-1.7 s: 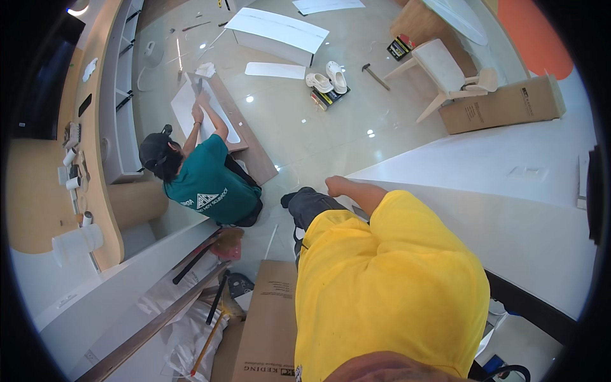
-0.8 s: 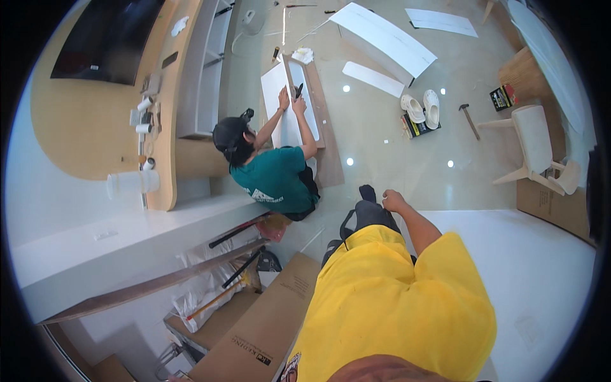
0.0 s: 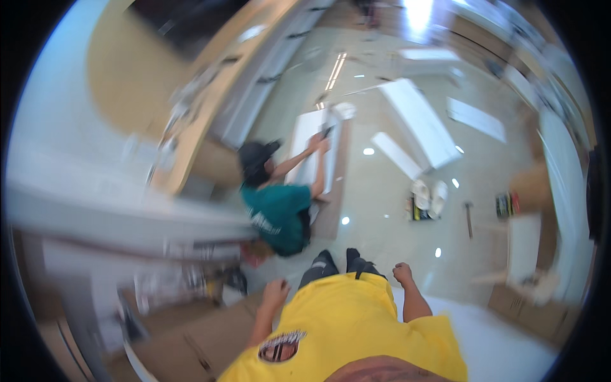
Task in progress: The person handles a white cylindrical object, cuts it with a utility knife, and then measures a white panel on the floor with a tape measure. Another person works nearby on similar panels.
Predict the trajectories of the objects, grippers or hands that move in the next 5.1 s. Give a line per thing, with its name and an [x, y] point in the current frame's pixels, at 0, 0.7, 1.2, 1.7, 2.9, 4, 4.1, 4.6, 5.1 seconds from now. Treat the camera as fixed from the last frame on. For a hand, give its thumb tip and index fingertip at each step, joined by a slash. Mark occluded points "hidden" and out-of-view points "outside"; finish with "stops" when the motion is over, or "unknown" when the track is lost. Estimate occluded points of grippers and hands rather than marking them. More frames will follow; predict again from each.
rolled white sheet: [145, 153] [145, 153] [145, 153] [155, 151] [350, 168] [452, 177] [449, 182] [474, 192] [464, 184]
strip of beige masking tape: hidden hidden hidden hidden [391, 169] [466, 177] [468, 184] hidden hidden
left hand: [290, 286]/[285, 284] [299, 296]/[299, 298] [173, 151]/[164, 149] [147, 148]/[138, 146] [311, 202]/[310, 190] [411, 152]/[407, 157] [424, 163]/[419, 164] [478, 206]/[471, 204] [470, 195]/[462, 197]
right hand: [394, 270]/[395, 267] [395, 254]/[395, 250] [410, 260]/[412, 256] [392, 328]/[396, 328] [432, 163]/[418, 165] [504, 202]/[504, 199] [500, 204]/[497, 203] [480, 185]/[480, 183] [470, 172]/[470, 176]

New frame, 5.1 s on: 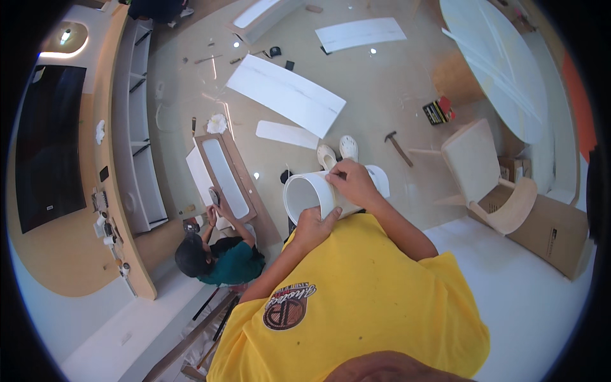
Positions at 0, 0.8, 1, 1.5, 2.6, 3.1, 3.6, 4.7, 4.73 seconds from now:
rolled white sheet: [329, 192] [180, 147] [206, 131] [170, 91] [142, 54] [152, 25] outside outside outside
strip of beige masking tape: hidden [211, 121] [225, 115] [194, 87] [158, 49] [175, 29] outside outside outside
left hand: [337, 209]/[333, 208] [202, 164]/[202, 160] [183, 159]/[198, 159] [158, 116]/[164, 122] [132, 75]/[140, 79] [134, 48]/[142, 48] [129, 11]/[136, 14] outside outside
right hand: [328, 177]/[334, 176] [202, 141]/[203, 147] [183, 134]/[190, 140] [205, 84]/[208, 80] [164, 44]/[166, 48] [175, 29]/[180, 28] outside outside outside

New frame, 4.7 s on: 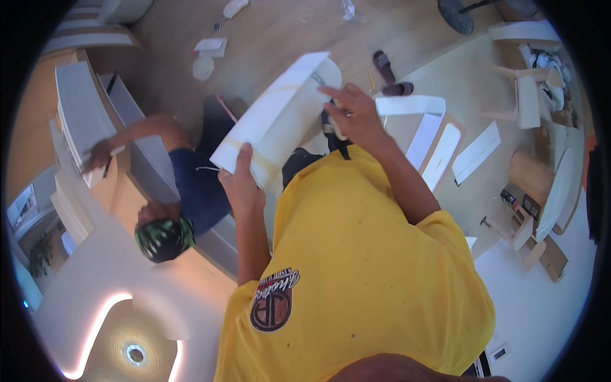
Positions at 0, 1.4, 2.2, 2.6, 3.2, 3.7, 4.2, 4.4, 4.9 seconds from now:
rolled white sheet: [279, 118] outside hidden hidden hidden hidden hidden hidden hidden
left hand: [247, 145]/[246, 139] outside unknown
right hand: [331, 108]/[324, 84] outside unknown

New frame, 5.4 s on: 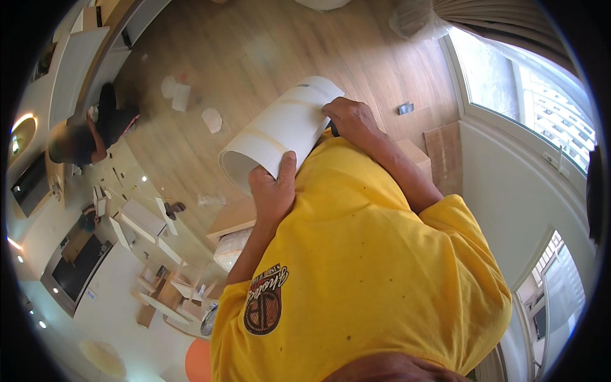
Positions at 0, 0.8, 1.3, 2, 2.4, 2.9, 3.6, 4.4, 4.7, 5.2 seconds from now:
rolled white sheet: [283, 133] [277, 130] [275, 134] [278, 132] [278, 131] [279, 134] [283, 137] [298, 141] [293, 143] [286, 146]
strip of beige masking tape: [307, 105] [303, 107] [301, 106] [301, 108] [301, 108] [303, 109] [314, 113] [340, 114] [338, 117] [335, 125]
left hand: [290, 154]/[291, 157] [277, 153]/[277, 153] [276, 152]/[277, 154] [276, 153]/[278, 156] [277, 154]/[277, 155] [284, 154]/[285, 156] [292, 161]/[289, 161] [308, 166]/[305, 167] [309, 169]/[305, 172] [306, 171]/[302, 175]
right hand: [329, 117]/[326, 114] [325, 115]/[323, 111] [321, 114]/[320, 110] [322, 113]/[321, 110] [326, 113]/[323, 109] [332, 118]/[328, 118] [335, 116]/[333, 114] [319, 101]/[311, 100] [316, 108]/[309, 107] [310, 113]/[308, 113]

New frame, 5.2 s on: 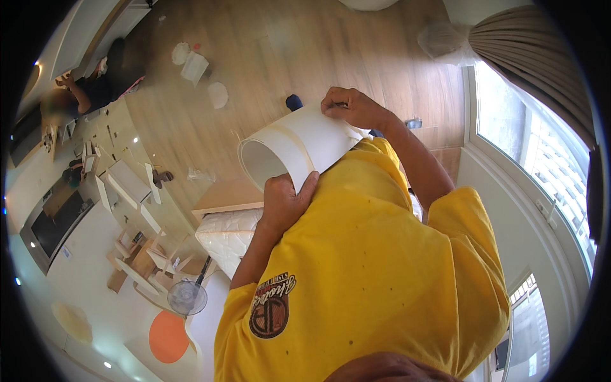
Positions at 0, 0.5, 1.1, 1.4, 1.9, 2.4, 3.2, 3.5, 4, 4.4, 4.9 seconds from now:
rolled white sheet: [299, 143] [266, 144] [210, 161] [200, 157] [167, 128] [140, 123] [139, 125] [143, 126] stops
strip of beige masking tape: [351, 132] [319, 127] [247, 134] [209, 133] [206, 101] [128, 116] [138, 115] [146, 118] [137, 109] [143, 107] [146, 117]
left hand: [316, 175]/[311, 176] [282, 173]/[280, 175] [199, 183]/[205, 179] [187, 183]/[195, 183] [151, 161]/[166, 157] [142, 145]/[152, 140] [143, 134]/[152, 129] [146, 133]/[157, 131] [150, 134]/[159, 127] [153, 129]/[162, 126] [154, 129]/[164, 127]
right hand: [329, 114]/[326, 114] [293, 112]/[290, 109] [247, 118]/[246, 123] [208, 109]/[210, 118] [209, 94]/[210, 86] [138, 126]/[137, 122] [142, 128]/[146, 124] [144, 126]/[149, 121] [143, 127]/[147, 123] [150, 124]/[151, 119] [146, 126]/[151, 122]

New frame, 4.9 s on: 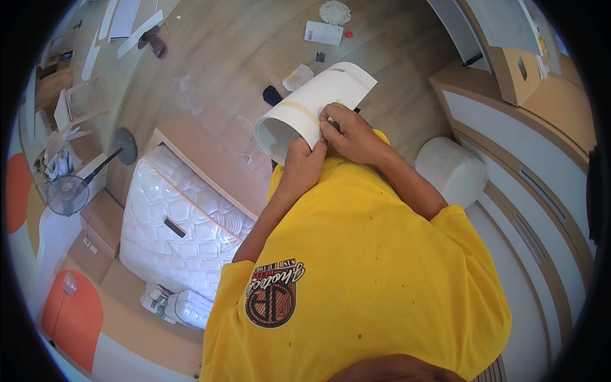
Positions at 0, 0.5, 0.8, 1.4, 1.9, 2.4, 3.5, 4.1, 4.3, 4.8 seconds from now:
rolled white sheet: [313, 109] [316, 109] [314, 115] [314, 112] [316, 109] [315, 108] [326, 94] [327, 98] [306, 97] [316, 106]
strip of beige masking tape: [334, 117] [342, 103] [335, 121] [342, 142] [340, 120] [333, 114] [333, 109] [352, 116] [347, 93] hidden
left hand: [324, 140]/[323, 145] [321, 133]/[325, 135] [325, 137]/[325, 136] [328, 135]/[327, 133] [322, 123]/[326, 136] [318, 117]/[319, 131] [311, 103]/[314, 101] [304, 97]/[313, 97] [309, 99]/[317, 103] [305, 100]/[314, 104]
right hand: [323, 123]/[326, 123] [328, 122]/[327, 116] [326, 122]/[328, 121] [327, 119]/[322, 126] [327, 120]/[329, 116] [321, 117]/[324, 122] [317, 107]/[321, 111] [336, 110]/[333, 104] [321, 108]/[321, 104] [311, 125]/[314, 124]

